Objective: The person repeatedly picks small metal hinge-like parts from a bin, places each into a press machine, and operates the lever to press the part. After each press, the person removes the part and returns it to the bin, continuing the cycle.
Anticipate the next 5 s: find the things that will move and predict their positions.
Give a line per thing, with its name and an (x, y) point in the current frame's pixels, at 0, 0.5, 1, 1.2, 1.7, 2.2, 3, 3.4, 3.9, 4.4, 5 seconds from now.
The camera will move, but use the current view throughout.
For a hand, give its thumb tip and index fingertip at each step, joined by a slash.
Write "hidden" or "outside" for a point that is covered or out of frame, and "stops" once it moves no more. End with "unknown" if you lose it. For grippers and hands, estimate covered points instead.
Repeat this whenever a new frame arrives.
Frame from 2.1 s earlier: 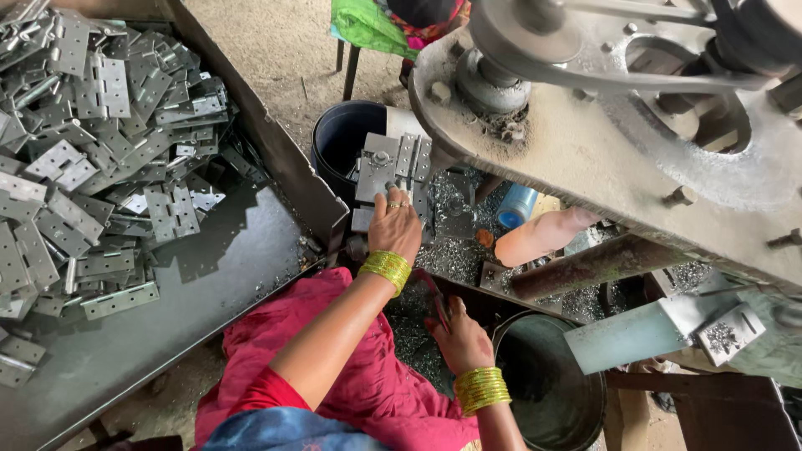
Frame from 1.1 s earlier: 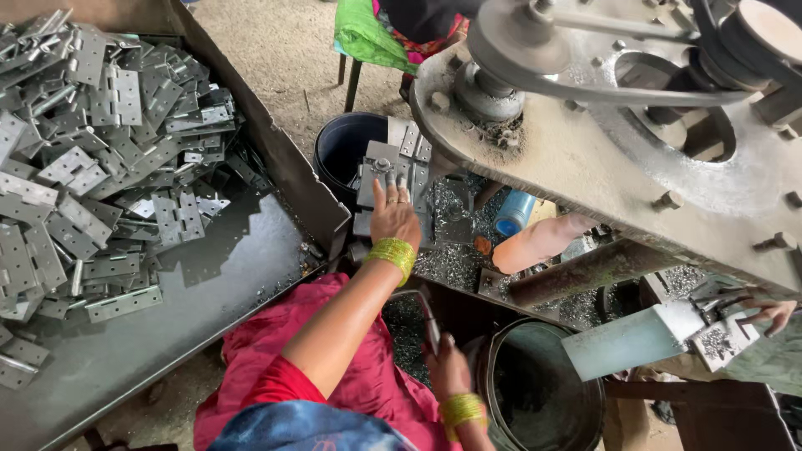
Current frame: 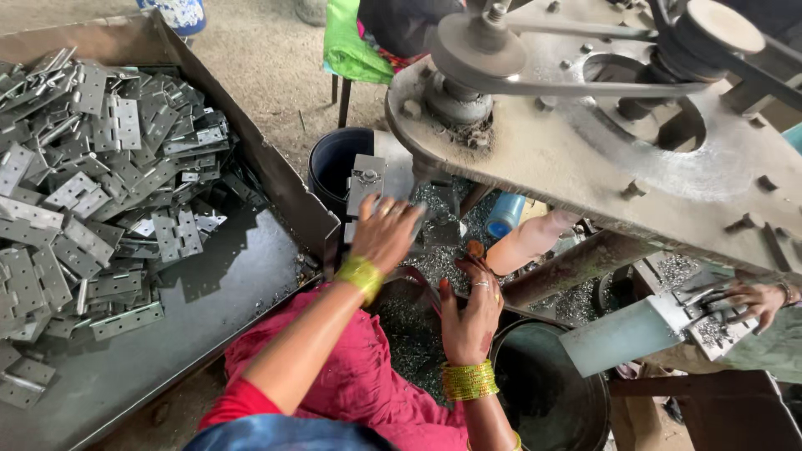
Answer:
bent metal press lever: (429, 291) (420, 279) (423, 316) (425, 318) (423, 282) (429, 289) (438, 323) (422, 291) (424, 315) (425, 315) (433, 297)
steel butt hinge: (407, 219) (400, 232) (400, 212) (392, 222) (386, 157) (382, 108) (442, 284) (398, 228) (396, 202) (397, 202) (396, 182)
left hand: (411, 230)/(417, 214) (399, 254)/(390, 245) (407, 230)/(394, 208) (392, 238)/(385, 221) (363, 189)/(365, 156) (399, 142)/(404, 143) (411, 282)/(415, 260) (401, 256)/(390, 242) (397, 238)/(393, 236) (393, 239)/(390, 232) (396, 215)/(391, 204)
right hand: (445, 283)/(462, 262) (436, 289)/(449, 271) (426, 341)/(445, 323) (427, 346)/(442, 334) (452, 310)/(451, 298) (448, 319)/(455, 297) (447, 296)/(443, 290) (431, 325)/(442, 299) (427, 346)/(443, 326) (428, 345)/(438, 339) (443, 337)/(453, 328)

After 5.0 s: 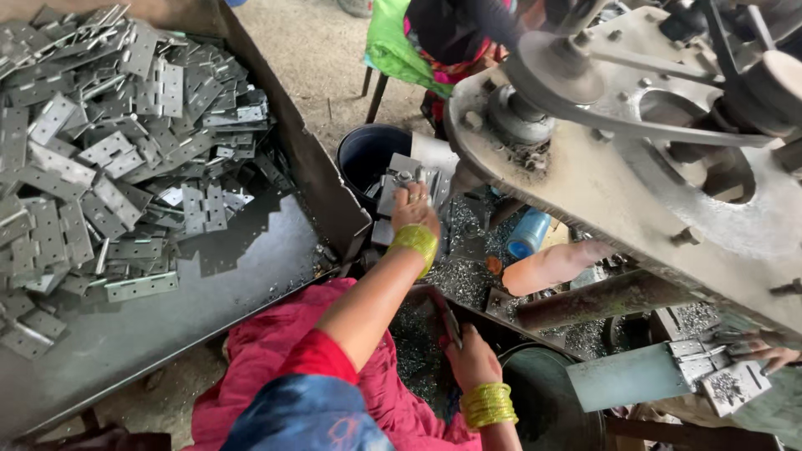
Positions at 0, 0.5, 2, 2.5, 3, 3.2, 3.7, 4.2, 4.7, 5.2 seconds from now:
bent metal press lever: (441, 307) (449, 314) (438, 278) (440, 284) (438, 291) (438, 292) (445, 300) (439, 291) (435, 293) (438, 309)
steel butt hinge: (429, 188) (432, 187) (432, 187) (432, 187) (432, 187) (432, 187) (432, 187) (432, 187) (432, 187) (436, 171)
steel butt hinge: hidden hidden hidden hidden (219, 272) (211, 270) (435, 242) (426, 233) (423, 221) (427, 210)
steel butt hinge: (204, 209) (204, 209) (257, 259) (219, 274) hidden hidden hidden hidden hidden hidden
left hand: (419, 220)/(415, 208) (422, 264)/(428, 244) (251, 271)/(245, 260) (198, 281)/(196, 272) (217, 293)/(205, 266) (203, 282)/(190, 267) (428, 250)/(438, 236) (413, 238)/(416, 220) (422, 241)/(414, 240) (423, 240)/(418, 235)
right hand: (446, 349)/(457, 341) (454, 341)/(472, 327) (458, 306)/(466, 302) (453, 314)/(460, 306) (450, 329)/(455, 322) (447, 328)/(454, 316) (440, 337)/(451, 317) (433, 332)/(454, 308) (435, 334)/(452, 308) (441, 346)/(452, 339)

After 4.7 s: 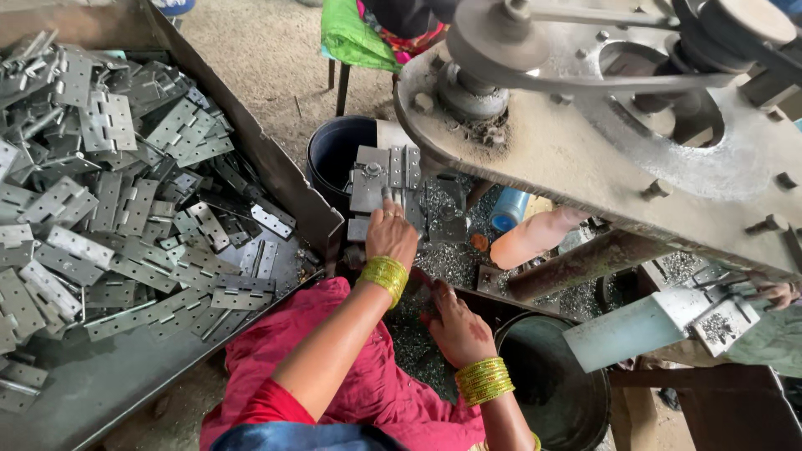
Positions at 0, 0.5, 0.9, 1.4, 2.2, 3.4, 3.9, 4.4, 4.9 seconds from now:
bent metal press lever: (424, 279) (431, 294) (434, 295) (427, 299) (437, 283) (426, 300) (433, 297) (432, 296) (432, 290)
steel butt hinge: (403, 167) (406, 157) (404, 147) (403, 136) hidden hidden hidden hidden hidden
steel butt hinge: (402, 209) (405, 198) (401, 187) (400, 173) (427, 202) (402, 213) (399, 188) (399, 175) (404, 173)
left hand: (404, 229)/(397, 230) (405, 228)/(400, 224) (399, 221)/(393, 219) (402, 206)/(398, 188) (431, 221)/(432, 214) (405, 227)/(399, 208) (404, 215)/(398, 204) (399, 215)/(398, 203) (391, 262)/(398, 244)
right hand: (429, 320)/(443, 291) (440, 330)/(450, 321) (439, 330)/(452, 323) (434, 338)/(449, 325) (451, 283)/(457, 271) (431, 333)/(446, 324) (438, 330)/(449, 321) (441, 334)/(450, 325) (451, 323)/(461, 303)

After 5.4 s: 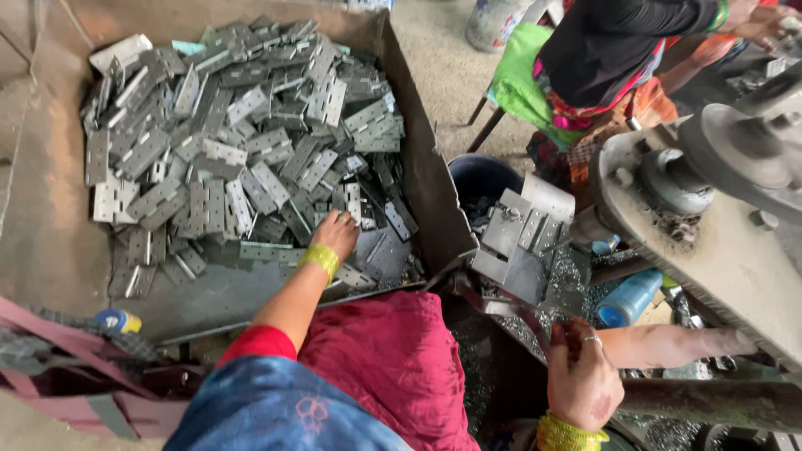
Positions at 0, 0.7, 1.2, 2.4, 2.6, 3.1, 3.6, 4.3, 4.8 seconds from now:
bent metal press lever: (529, 318) (523, 321) (522, 325) (508, 336) (493, 362) stops
steel butt hinge: (540, 233) (540, 233) (540, 233) (540, 233) (540, 233) (540, 233) (549, 214) hidden hidden
steel butt hinge: hidden hidden (313, 260) (511, 256) (512, 256) (513, 257) (517, 247) (527, 225) (527, 224)
left hand: (347, 235)/(351, 229) (333, 248)/(344, 237) (306, 274)/(298, 255) (499, 279)/(492, 277) (502, 278)/(497, 271) (507, 286)/(496, 267) (510, 270)/(509, 253) (521, 252)/(521, 227) (519, 252)/(516, 238)
right hand: (557, 329)/(568, 323) (532, 342)/(543, 339) (526, 347)/(537, 342) (505, 365)/(522, 353) (487, 389)/(508, 384) (484, 388)/(496, 392) (484, 393)/(497, 396) (491, 395)/(501, 392) (487, 387)/(499, 391)

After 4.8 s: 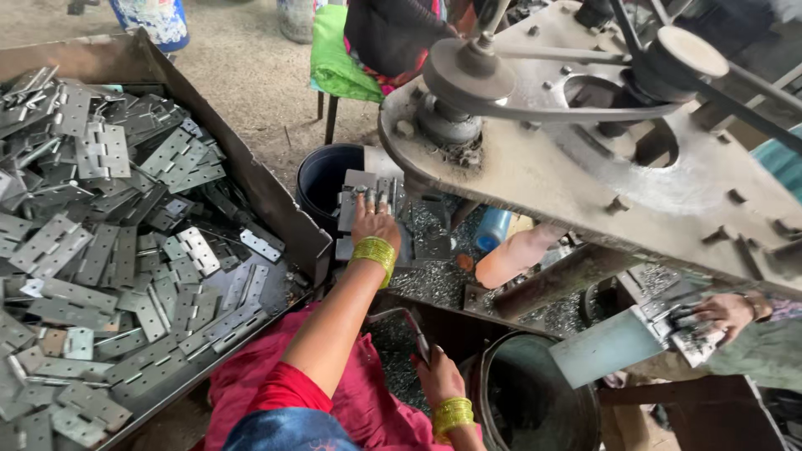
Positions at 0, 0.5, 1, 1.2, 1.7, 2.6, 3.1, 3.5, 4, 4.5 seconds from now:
bent metal press lever: (416, 328) (416, 322) (413, 329) (417, 314) (430, 318) (416, 300) (421, 315) (422, 313) (420, 315) (418, 321)
steel butt hinge: (387, 194) (387, 192) (384, 192) (385, 205) (398, 236) (390, 231) (389, 221) (389, 208) (385, 208) (388, 196)
left hand: (391, 223)/(385, 211) (390, 223)/(388, 206) (385, 217)/(382, 206) (386, 241)/(380, 223) (425, 245)/(423, 239) (399, 258)/(384, 254) (395, 244)/(385, 239) (391, 241)/(382, 239) (391, 239)/(384, 230) (387, 231)/(381, 216)
right hand: (417, 354)/(429, 351) (415, 356)/(425, 354) (416, 359)/(427, 355) (431, 334)/(446, 316) (445, 298)/(451, 290) (429, 325)/(438, 310) (426, 348)/(438, 343) (427, 348)/(440, 341) (428, 352)/(441, 346) (427, 358)/(440, 350)

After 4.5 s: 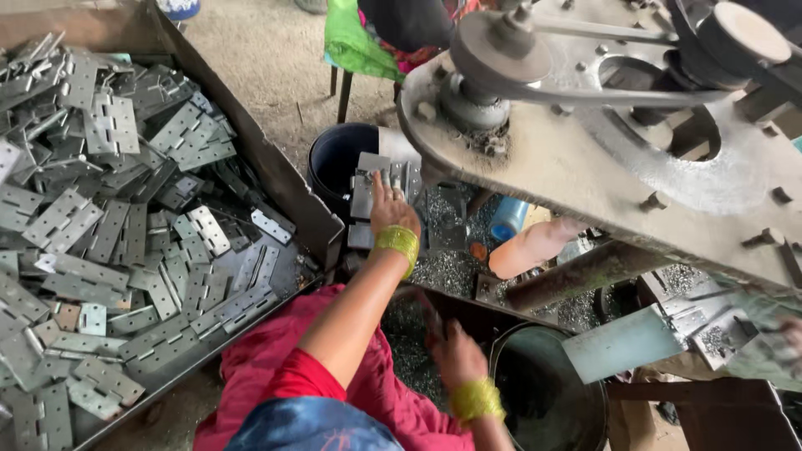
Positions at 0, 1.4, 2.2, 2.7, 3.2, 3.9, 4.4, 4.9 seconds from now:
bent metal press lever: (427, 308) (425, 279) (427, 275) (423, 285) (429, 309) (425, 319) (423, 317) (427, 288)
steel butt hinge: (402, 180) (404, 183) (404, 183) (404, 183) (407, 166) (408, 150) (400, 142) hidden
steel butt hinge: hidden (234, 272) (399, 238) (400, 222) (401, 206) (403, 188) (401, 179) (410, 224)
left hand: (400, 216)/(394, 201) (258, 290)/(257, 280) (405, 260)/(406, 241) (409, 249)/(394, 239) (406, 234)/(397, 223) (404, 216)/(398, 202) (398, 211)/(395, 202) (411, 242)/(420, 230)
right hand: (436, 345)/(448, 337) (439, 304)/(454, 296) (436, 284)/(451, 254) (434, 320)/(444, 281) (435, 339)/(448, 334) (426, 349)/(441, 344) (424, 352)/(438, 347) (447, 294)/(456, 281)

